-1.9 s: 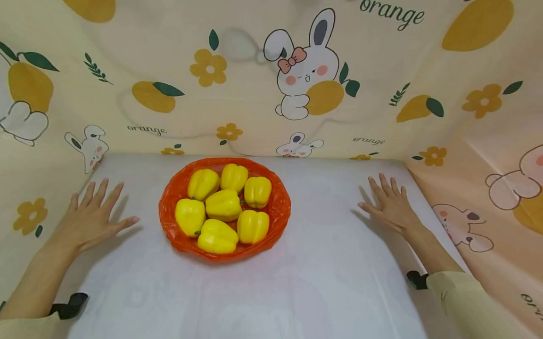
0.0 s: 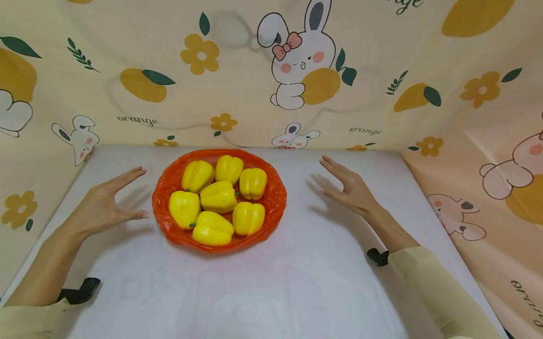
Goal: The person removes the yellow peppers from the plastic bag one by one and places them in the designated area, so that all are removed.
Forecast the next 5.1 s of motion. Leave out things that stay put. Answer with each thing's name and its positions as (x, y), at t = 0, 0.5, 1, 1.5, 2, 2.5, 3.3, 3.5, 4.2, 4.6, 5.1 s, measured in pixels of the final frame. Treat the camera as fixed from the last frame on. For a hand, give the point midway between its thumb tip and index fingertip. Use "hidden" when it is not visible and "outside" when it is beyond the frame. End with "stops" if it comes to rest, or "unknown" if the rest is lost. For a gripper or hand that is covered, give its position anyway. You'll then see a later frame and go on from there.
yellow bell pepper: (253, 184) (253, 184) (253, 184) (253, 184) (253, 184) (252, 183) (256, 178) (262, 172) (278, 162) (289, 157) (297, 153)
left hand: (154, 193) (166, 191) (174, 193) (177, 194) (177, 193) (177, 194) (179, 194) stops
right hand: (325, 176) (307, 173) (289, 176) (270, 178) (262, 179) (259, 181) (263, 175) (269, 169) (285, 160) (298, 155) (305, 151)

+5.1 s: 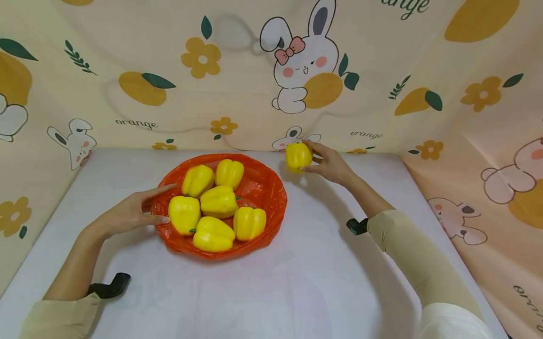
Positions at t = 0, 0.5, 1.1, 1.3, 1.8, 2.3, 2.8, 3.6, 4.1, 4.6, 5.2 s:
right hand: (307, 154) (312, 155) (314, 157) (312, 157) (314, 154) (314, 154) (308, 163) (286, 186) (272, 202) (261, 216) (253, 222)

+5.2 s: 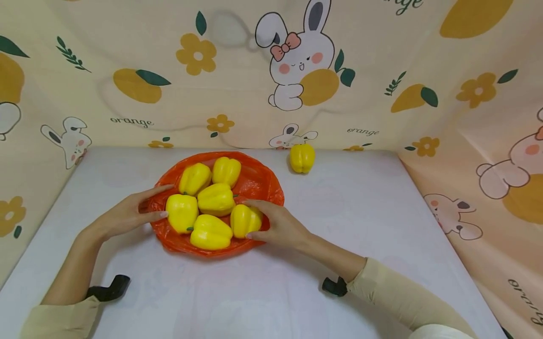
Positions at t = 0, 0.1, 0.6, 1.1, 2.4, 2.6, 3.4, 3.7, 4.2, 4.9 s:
yellow bell pepper: (246, 221) (246, 222) (243, 220) (245, 220) (278, 182) (286, 179) (311, 152) (319, 149) (327, 145) (328, 153)
right hand: (250, 220) (248, 220) (243, 219) (245, 218) (281, 181) (288, 179) (314, 152) (322, 147) (332, 144) (333, 150)

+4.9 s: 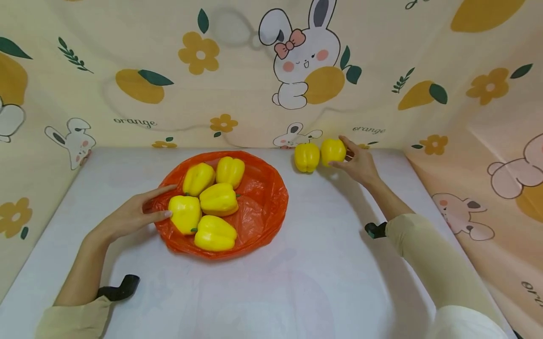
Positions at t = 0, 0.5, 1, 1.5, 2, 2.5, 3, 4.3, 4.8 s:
right hand: (339, 149) (338, 153) (338, 154) (341, 152) (338, 146) (316, 144) (290, 152) (240, 169) (237, 171)

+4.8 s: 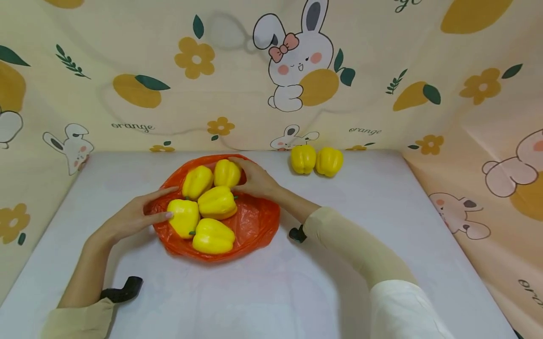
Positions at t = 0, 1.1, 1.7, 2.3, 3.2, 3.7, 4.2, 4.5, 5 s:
yellow bell pepper: (227, 174) (238, 169) (258, 161) (280, 154) (320, 146) (337, 145) (352, 151) (359, 155) (356, 163)
right hand: (234, 173) (246, 167) (265, 160) (288, 152) (327, 146) (345, 145) (361, 150) (368, 154) (363, 163)

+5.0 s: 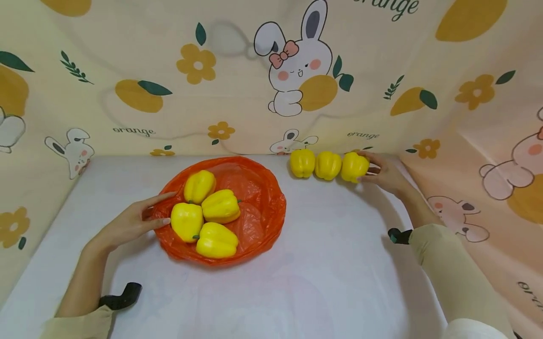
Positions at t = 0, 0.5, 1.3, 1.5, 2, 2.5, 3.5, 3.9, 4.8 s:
right hand: (362, 166) (358, 165) (357, 164) (358, 163) (363, 157) (351, 155) (300, 167) (281, 176) (243, 198)

